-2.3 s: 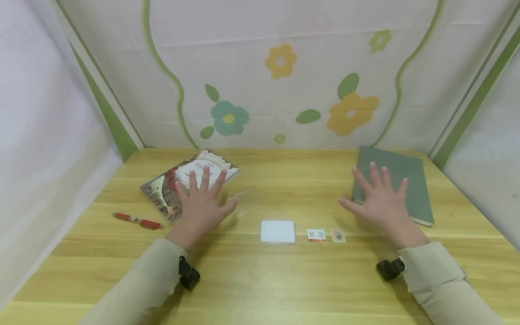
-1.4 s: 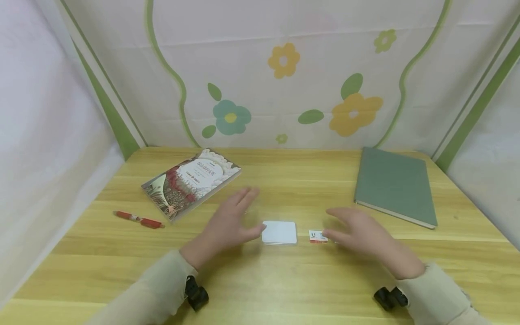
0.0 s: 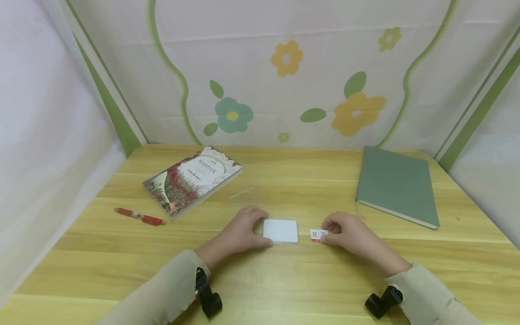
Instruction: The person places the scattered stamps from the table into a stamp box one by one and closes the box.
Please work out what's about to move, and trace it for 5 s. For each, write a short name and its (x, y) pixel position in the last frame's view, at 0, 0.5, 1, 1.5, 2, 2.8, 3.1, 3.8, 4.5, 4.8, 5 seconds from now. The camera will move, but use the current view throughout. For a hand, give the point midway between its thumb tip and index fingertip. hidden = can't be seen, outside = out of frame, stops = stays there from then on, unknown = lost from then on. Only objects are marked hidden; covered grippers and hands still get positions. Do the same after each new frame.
white stamp with red stripe: (318, 236) (319, 235) (319, 235) (319, 235) (318, 234) (310, 225) (304, 225) (287, 228) (274, 228) stops
right hand: (322, 237) (322, 237) (323, 237) (324, 237) (324, 232) (318, 224) (312, 223) (294, 225) (281, 227) stops

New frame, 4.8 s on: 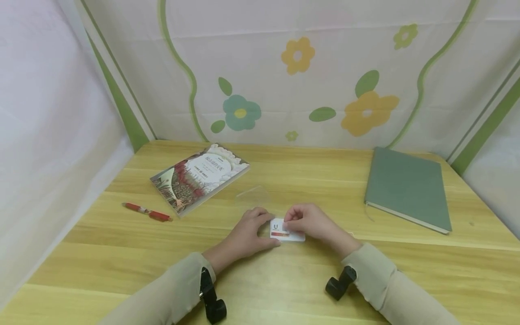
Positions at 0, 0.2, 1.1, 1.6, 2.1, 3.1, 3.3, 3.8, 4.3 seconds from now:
right hand: (285, 228) (284, 228) (282, 228) (282, 227) (291, 215) (325, 219) (332, 222) (346, 227) (353, 235)

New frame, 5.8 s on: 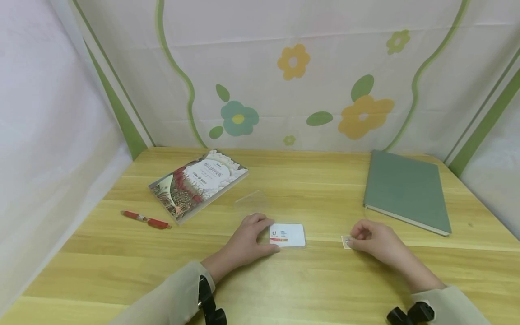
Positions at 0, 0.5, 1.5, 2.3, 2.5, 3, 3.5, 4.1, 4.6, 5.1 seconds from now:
small beige stamp: (348, 242) (348, 242) (343, 236) (330, 226) (327, 226) (316, 226) (305, 231) (298, 234) stops
right hand: (351, 242) (353, 242) (348, 235) (337, 225) (333, 224) (322, 225) (310, 231) (302, 233) stops

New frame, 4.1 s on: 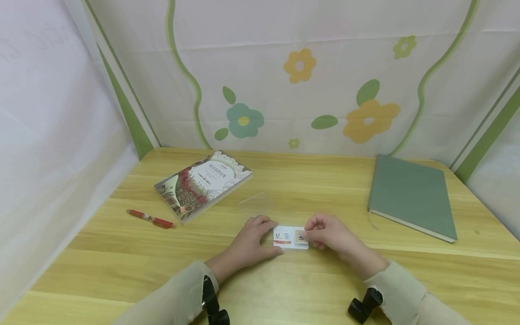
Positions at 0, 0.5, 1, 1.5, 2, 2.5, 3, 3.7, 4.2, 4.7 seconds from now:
left hand: (281, 240) (281, 239) (281, 240) (281, 239) (281, 240) (280, 239) (268, 220) (245, 209) stops
right hand: (306, 236) (303, 237) (303, 237) (302, 236) (302, 237) (303, 232) (309, 205) (276, 193) (266, 200) (262, 204)

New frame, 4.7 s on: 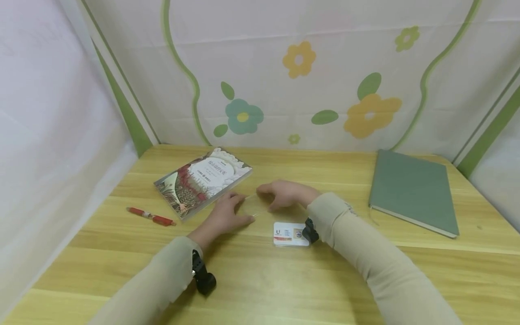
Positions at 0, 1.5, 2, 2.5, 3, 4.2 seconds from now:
clear plastic box lid: (256, 203) (271, 210) (283, 221) (288, 227) (290, 233) (290, 234)
left hand: (248, 208) (261, 212) (271, 221) (277, 227) (278, 232) (280, 236)
right hand: (262, 201) (281, 211) (292, 223) (296, 228) (297, 235) (298, 238)

